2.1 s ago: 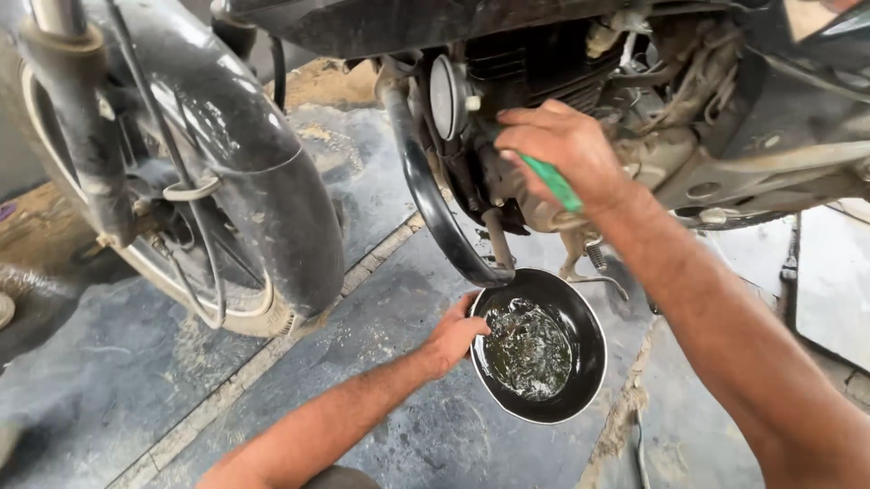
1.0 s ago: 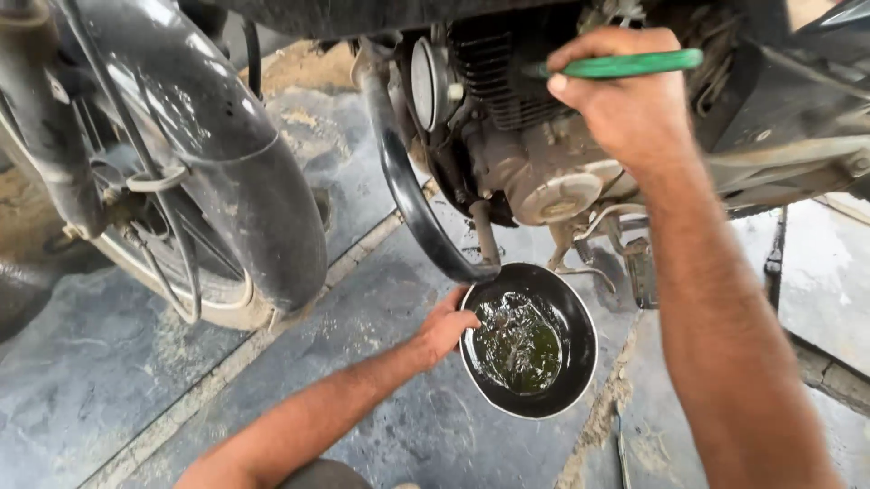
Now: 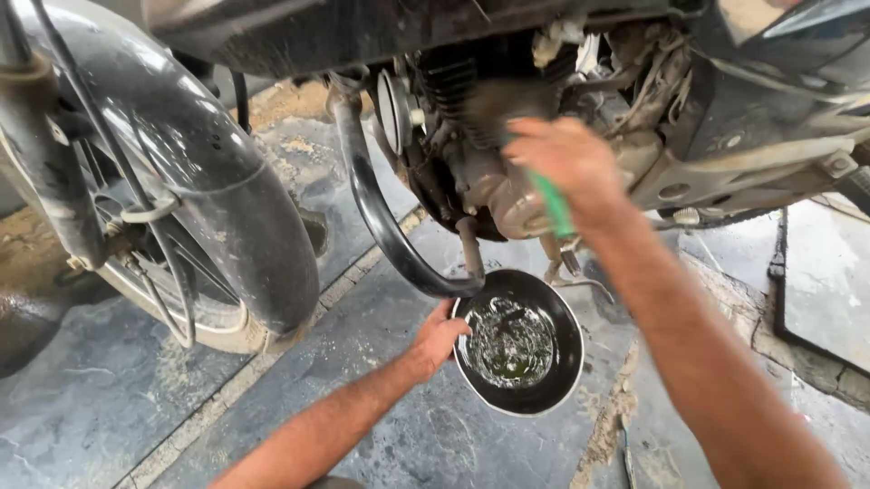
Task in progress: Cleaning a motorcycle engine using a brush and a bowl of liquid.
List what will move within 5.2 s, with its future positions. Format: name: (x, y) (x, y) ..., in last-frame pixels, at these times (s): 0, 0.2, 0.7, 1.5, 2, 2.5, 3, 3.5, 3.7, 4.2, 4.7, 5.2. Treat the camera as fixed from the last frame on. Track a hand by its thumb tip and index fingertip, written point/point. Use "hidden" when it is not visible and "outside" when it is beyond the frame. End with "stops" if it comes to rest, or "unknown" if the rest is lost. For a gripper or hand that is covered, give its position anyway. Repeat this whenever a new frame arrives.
green-handled brush: (533, 163) (481, 200) (557, 321) (541, 206) (453, 164) (480, 169) (629, 172) (528, 149) (481, 166) (504, 158) (609, 126) (585, 130)
black metal bowl: (518, 342) (515, 344) (506, 327) (504, 320) (499, 328) (489, 327) (492, 331) (497, 339) (494, 338) (487, 337) (453, 367) (433, 361)
left hand: (466, 326)/(468, 298) (465, 327)/(469, 300) (461, 318)/(464, 298) (449, 310)/(450, 278) (448, 315)/(450, 287) (443, 312)/(447, 286) (444, 319)/(448, 294) (449, 327)/(453, 300) (449, 325)/(452, 297) (434, 324)/(437, 293) (401, 358)/(406, 327) (383, 362)/(384, 330)
right hand: (505, 164)/(495, 158) (482, 192)/(473, 182) (538, 323)/(541, 314) (512, 207)/(517, 188) (445, 155)/(448, 156) (495, 144)/(501, 131) (583, 156)/(592, 156) (506, 147)/(509, 148) (494, 150)/(499, 148) (506, 168)/(499, 165) (579, 141)/(571, 127) (569, 132)/(567, 122)

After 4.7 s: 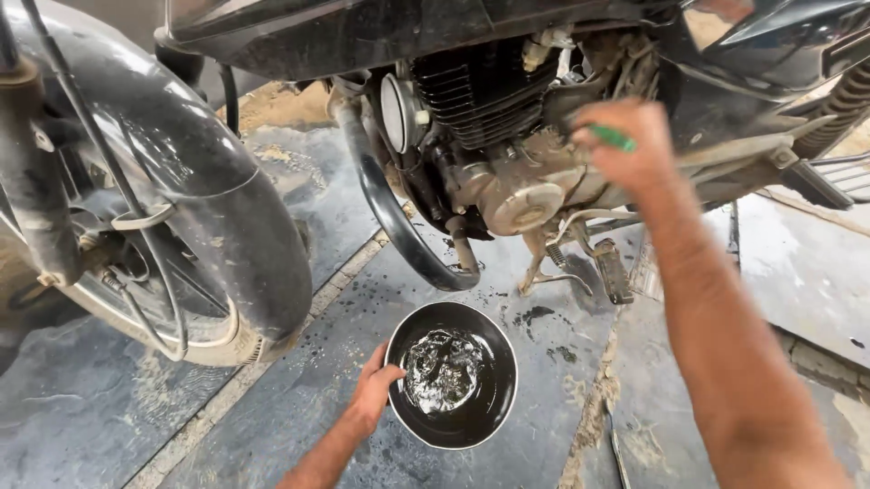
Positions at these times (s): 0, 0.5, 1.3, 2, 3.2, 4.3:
green-handled brush: (591, 130) (570, 135) (515, 218) (540, 283) (486, 160) (530, 178)
black metal bowl: (451, 375) (430, 370) (417, 355) (444, 357) (463, 331) (436, 321)
left hand: (399, 370)/(400, 339) (381, 376)/(378, 343) (372, 368)/(368, 335) (396, 361)/(393, 328) (408, 334)/(403, 298) (387, 340)/(384, 309)
right hand: (563, 146)/(555, 132) (555, 137)/(552, 128) (510, 208)/(507, 213) (524, 275)/(521, 269) (474, 178)/(468, 168) (506, 186)/(506, 183)

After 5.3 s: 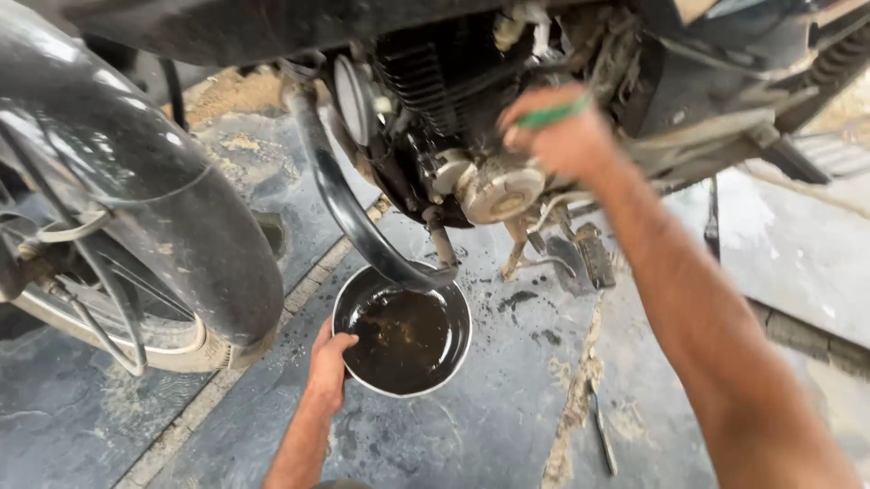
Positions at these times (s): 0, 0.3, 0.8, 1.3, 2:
green-handled brush: (533, 120) (538, 103) (491, 130) (603, 89) (540, 140)
black metal bowl: (401, 329) (408, 333) (409, 332) (415, 333) (417, 342)
left hand: (354, 341)/(352, 311) (356, 340)/(353, 310) (358, 346)/(356, 317) (365, 345)/(365, 315) (368, 350)/(366, 322)
right hand: (518, 114)/(517, 110) (506, 120)/(502, 116) (475, 138)/(474, 140) (565, 114)/(568, 105) (521, 157)/(509, 155)

